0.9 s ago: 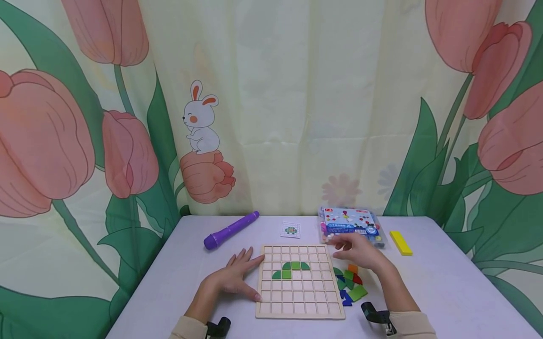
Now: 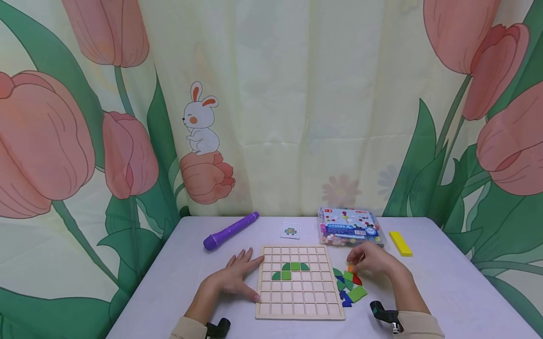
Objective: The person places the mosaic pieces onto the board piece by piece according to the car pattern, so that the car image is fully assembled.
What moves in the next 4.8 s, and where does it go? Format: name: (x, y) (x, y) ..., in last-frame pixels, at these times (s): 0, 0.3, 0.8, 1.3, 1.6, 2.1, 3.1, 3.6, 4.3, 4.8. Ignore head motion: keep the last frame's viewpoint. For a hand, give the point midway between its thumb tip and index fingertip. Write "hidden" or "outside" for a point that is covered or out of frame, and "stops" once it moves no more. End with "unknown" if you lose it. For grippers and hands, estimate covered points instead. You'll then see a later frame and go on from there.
orange square mosaic tile: (352, 268) (352, 269) (351, 268) (349, 263) (341, 252) (328, 248) (303, 262) (298, 271) (295, 275) (296, 275)
right hand: (353, 268) (354, 270) (353, 270) (351, 262) (344, 254) (332, 249) (306, 265) (300, 275) (298, 278) (298, 279)

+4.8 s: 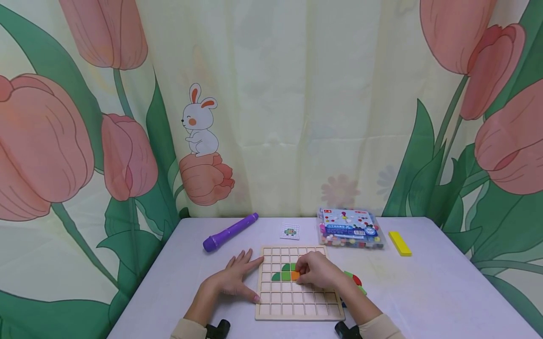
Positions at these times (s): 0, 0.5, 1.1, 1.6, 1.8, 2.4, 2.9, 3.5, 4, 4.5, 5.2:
red quarter-circle mosaic tile: (357, 281) (357, 281) (357, 281) (357, 281) (357, 281) (357, 281) (357, 281) (356, 279) (355, 277) (355, 271) (343, 249)
right hand: (298, 280) (298, 281) (302, 273) (320, 259) (326, 257) (344, 259) (355, 273) (359, 280) (358, 278) (356, 274) (345, 249)

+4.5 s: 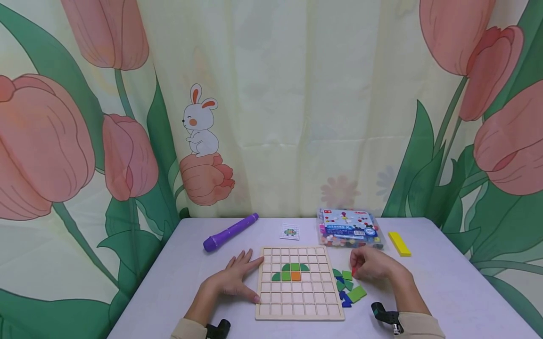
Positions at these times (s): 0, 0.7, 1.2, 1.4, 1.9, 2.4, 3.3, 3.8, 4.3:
red quarter-circle mosaic tile: (355, 271) (343, 249) (332, 249) (327, 250) (313, 255) (306, 266) (305, 276) stops
right hand: (356, 274) (345, 249) (334, 248) (329, 249) (314, 256) (307, 266) (305, 276) stops

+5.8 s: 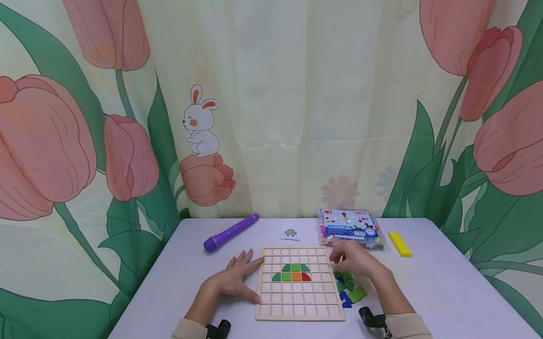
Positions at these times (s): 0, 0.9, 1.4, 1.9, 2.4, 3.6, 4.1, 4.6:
dark green quarter-circle mosaic tile: (338, 274) (336, 272) (335, 271) (334, 264) (327, 258) (316, 271) (316, 275) (316, 276)
right hand: (334, 267) (337, 274) (337, 272) (335, 264) (328, 257) (315, 270) (315, 275) (316, 278)

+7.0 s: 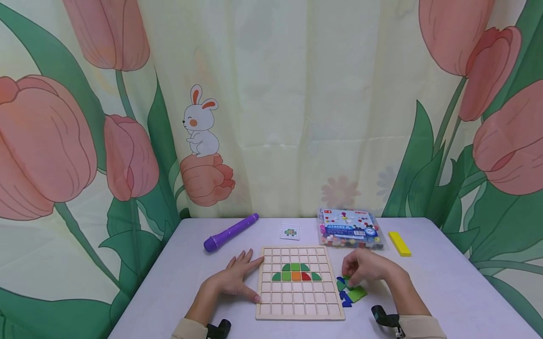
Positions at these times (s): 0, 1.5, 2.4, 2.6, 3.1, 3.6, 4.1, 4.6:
dark green quarter-circle mosaic tile: (349, 283) (348, 282) (347, 282) (347, 280) (336, 264) (314, 263) (296, 263) (283, 269)
right hand: (350, 282) (349, 282) (350, 282) (349, 281) (336, 264) (314, 261) (296, 263) (284, 271)

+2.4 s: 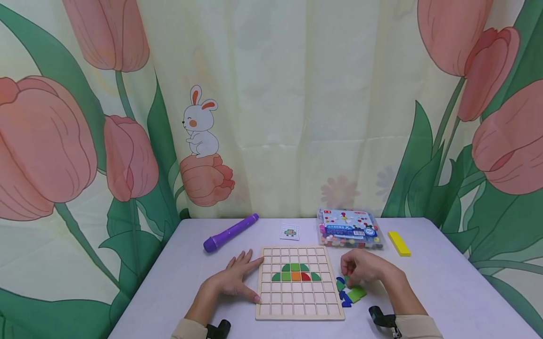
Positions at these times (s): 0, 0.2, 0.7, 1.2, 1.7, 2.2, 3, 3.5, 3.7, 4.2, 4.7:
dark green quarter-circle mosaic tile: (347, 282) (346, 280) (335, 264) (313, 263) (296, 263) (282, 269) (277, 284) stops
right hand: (349, 282) (349, 281) (335, 264) (314, 261) (296, 263) (284, 271) (276, 284) (275, 285) (275, 286) stops

